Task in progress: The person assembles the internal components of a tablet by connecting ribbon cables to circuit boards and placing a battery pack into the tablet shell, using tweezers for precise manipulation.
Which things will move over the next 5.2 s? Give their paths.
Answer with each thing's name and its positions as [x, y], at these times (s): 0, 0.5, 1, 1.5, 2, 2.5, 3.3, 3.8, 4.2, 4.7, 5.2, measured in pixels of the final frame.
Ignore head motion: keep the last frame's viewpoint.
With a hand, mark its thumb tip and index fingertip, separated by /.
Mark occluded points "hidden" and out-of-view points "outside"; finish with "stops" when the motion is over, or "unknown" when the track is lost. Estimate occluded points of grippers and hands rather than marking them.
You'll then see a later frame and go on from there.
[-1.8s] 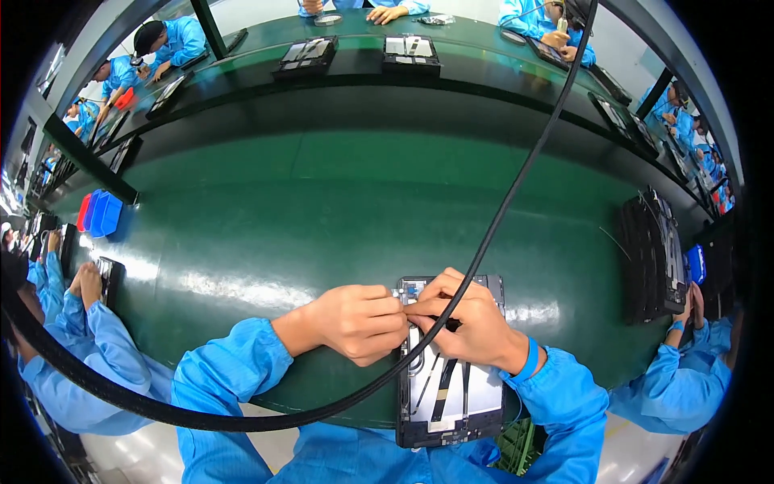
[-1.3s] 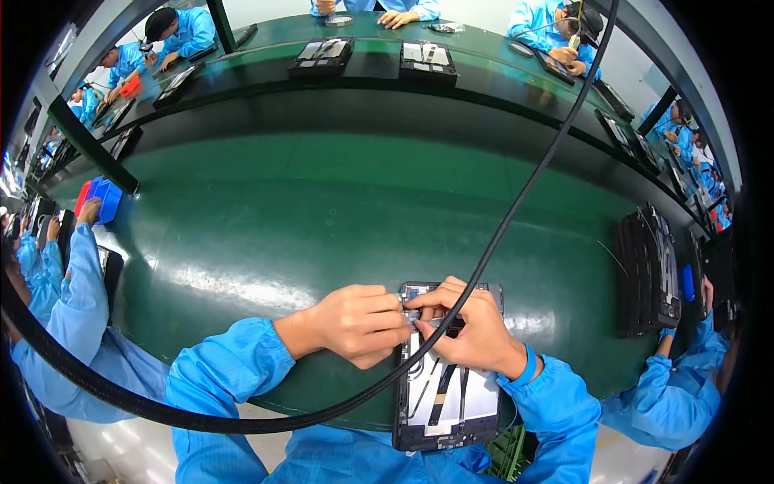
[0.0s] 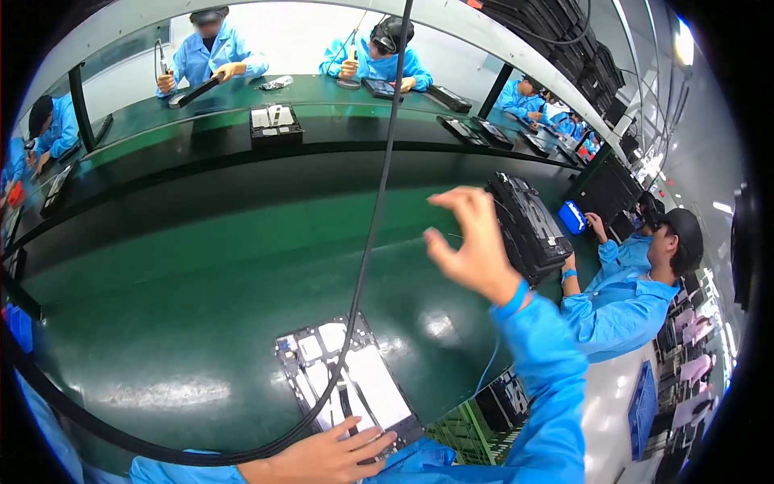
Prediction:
open black tablet assembly: [343, 385] [233, 241] [213, 225] stops
open black tablet assembly: [532, 218] [517, 211] [409, 253] [334, 365] [336, 371] [337, 374] stops
left hand: [359, 475]/[387, 458] [244, 304]/[250, 291] [249, 313]/[252, 299] [267, 330]/[269, 305] [286, 355]/[301, 301] [287, 365]/[304, 308] [292, 357]/[306, 305] [294, 352]/[300, 308] [295, 360]/[299, 346] [296, 365]/[298, 348] [333, 375]/[336, 359]
right hand: [434, 236]/[436, 201] [520, 241]/[544, 199] [409, 313]/[446, 237] [360, 344]/[361, 322] [320, 323]/[315, 307] [323, 332]/[324, 327] [329, 337]/[335, 333] [340, 344]/[347, 339] [342, 346]/[348, 339] [356, 342]/[361, 336] [365, 342]/[371, 336]

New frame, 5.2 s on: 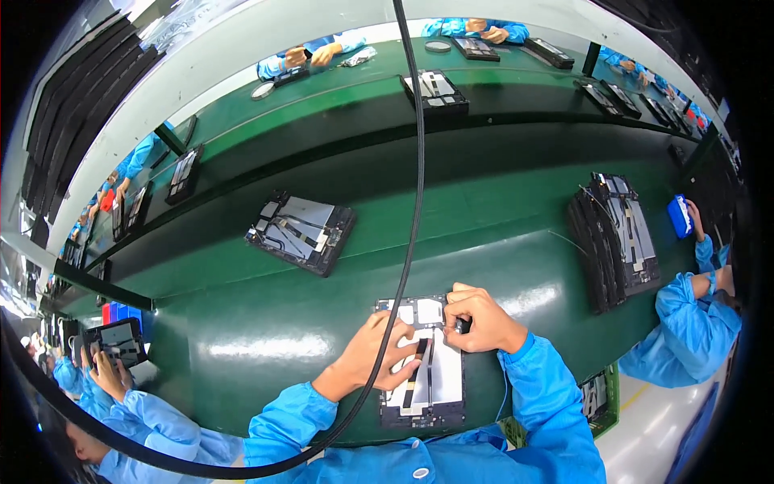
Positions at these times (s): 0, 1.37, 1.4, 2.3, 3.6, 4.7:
left hand: [413, 363]/[419, 347] [437, 369]/[452, 347] [438, 369]/[452, 348] [438, 370]/[454, 340] [438, 371]/[443, 351] [442, 372]/[440, 353]
right hand: [450, 335]/[456, 330] [453, 320]/[463, 317] [451, 314]/[459, 313] [440, 314]/[439, 305] [436, 314]/[434, 304] [453, 329]/[440, 297]

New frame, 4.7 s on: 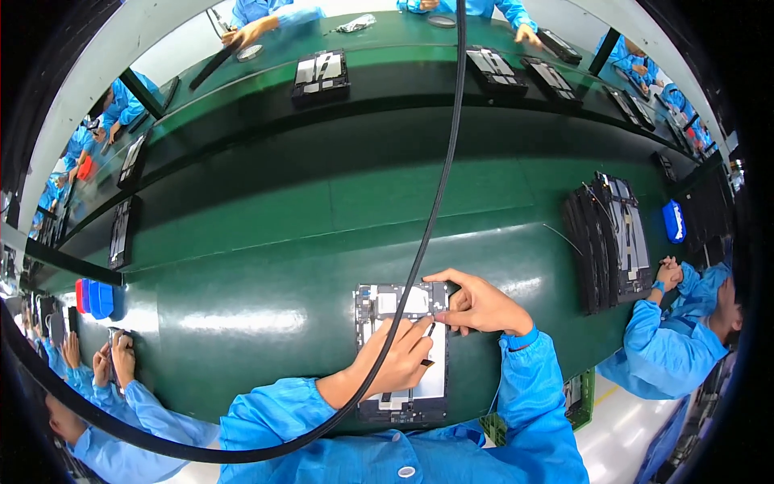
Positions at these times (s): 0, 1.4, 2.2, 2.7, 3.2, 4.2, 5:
left hand: [422, 363]/[422, 343] [350, 368]/[353, 363] [361, 392]/[371, 378] [361, 373]/[362, 359] [349, 371]/[359, 359] [352, 366]/[359, 355] [348, 348]/[359, 338]
right hand: [436, 319]/[425, 282] [387, 357]/[378, 359] [392, 340]/[377, 334] [390, 336]/[378, 329] [386, 330]/[377, 325] [385, 331]/[379, 326] [366, 318]/[367, 315]

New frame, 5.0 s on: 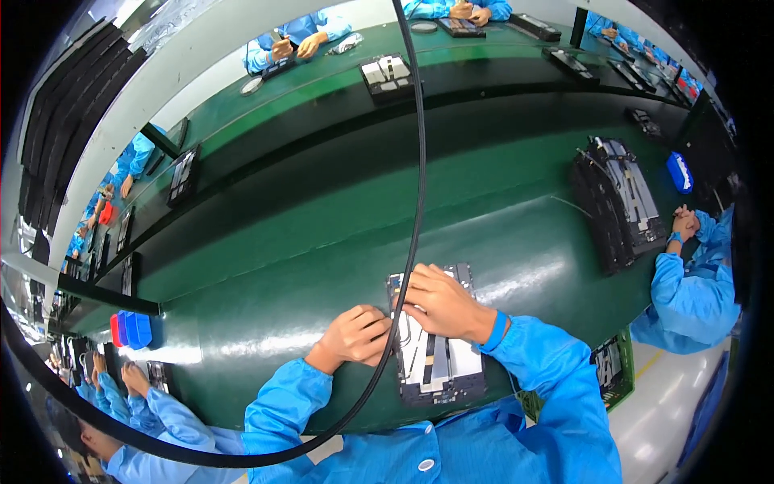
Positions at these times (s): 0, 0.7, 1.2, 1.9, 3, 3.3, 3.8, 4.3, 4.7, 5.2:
left hand: [387, 342]/[396, 330] [384, 327]/[392, 312] [388, 322]/[394, 310] [471, 456]/[481, 461] [124, 361]/[110, 358] [131, 374]/[113, 366] [130, 368]/[115, 357] [127, 364]/[120, 357] [119, 370]/[108, 358] [113, 364]/[99, 356]
right hand: [400, 310]/[401, 306] [408, 302]/[402, 295] [408, 300]/[402, 292] [454, 213]/[451, 203] [464, 221]/[459, 210] [461, 222]/[456, 211] [477, 219]/[472, 208] [482, 223]/[478, 214] stops

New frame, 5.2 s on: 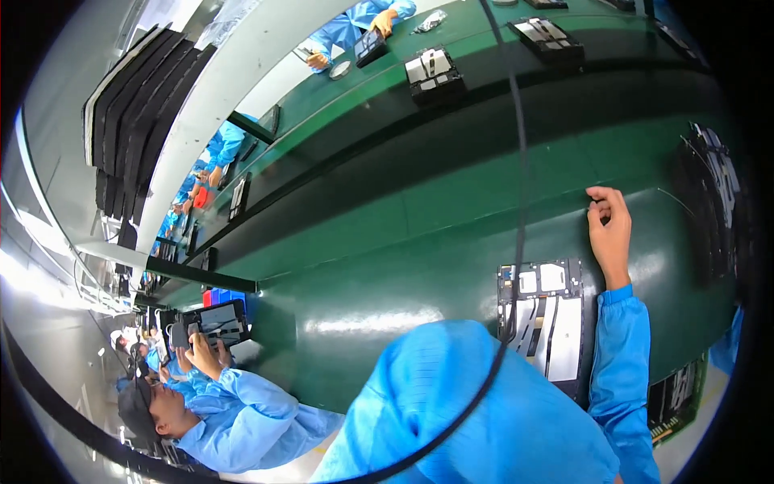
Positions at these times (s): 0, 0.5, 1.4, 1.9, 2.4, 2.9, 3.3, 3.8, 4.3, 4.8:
open black tablet assembly: [542, 324] [542, 324] [542, 324] [542, 324] [542, 324] [531, 330] [450, 208] [424, 184] [404, 184] [404, 184]
open black tablet assembly: [716, 188] [716, 188] [716, 188] [716, 188] [716, 188] [716, 188] [718, 187] [724, 172] [563, 280] [548, 305]
left hand: [205, 334]/[191, 327] [202, 341]/[187, 333] [191, 339]/[184, 330] [250, 374]/[234, 372] [503, 407]/[529, 398] [530, 407]/[563, 376] [460, 262]/[468, 224] [451, 255]/[459, 235] [502, 283]/[505, 253] [507, 280]/[514, 236]
right hand: [595, 206]/[591, 192] [592, 204]/[587, 188] [594, 204]/[589, 189] [589, 203]/[584, 188] [577, 227]/[569, 223] [584, 228]/[574, 217] unknown

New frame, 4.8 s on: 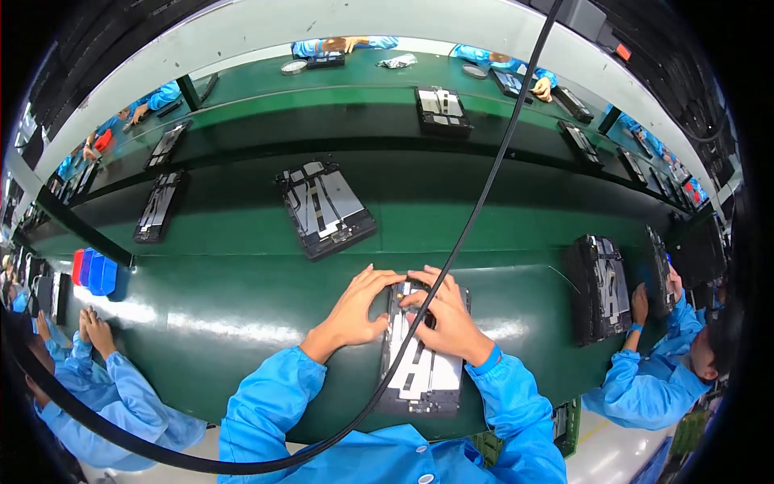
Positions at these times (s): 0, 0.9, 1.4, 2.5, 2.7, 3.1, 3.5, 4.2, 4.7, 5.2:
left hand: [387, 318]/[402, 279] [385, 335]/[393, 327] [373, 341]/[386, 328] [374, 340]/[392, 326] [376, 337]/[391, 326] [377, 341]/[392, 327] [384, 335]/[392, 324] [393, 340]/[397, 322] [396, 342]/[408, 332] [390, 344]/[404, 333]
right hand: [413, 319]/[406, 305] [461, 334]/[469, 317] [460, 327]/[473, 328] [458, 319]/[467, 322] [462, 309]/[469, 314] [451, 297]/[455, 302] [449, 313]/[457, 316] [441, 322]/[449, 325] [461, 325]/[472, 325] [460, 323]/[470, 325]

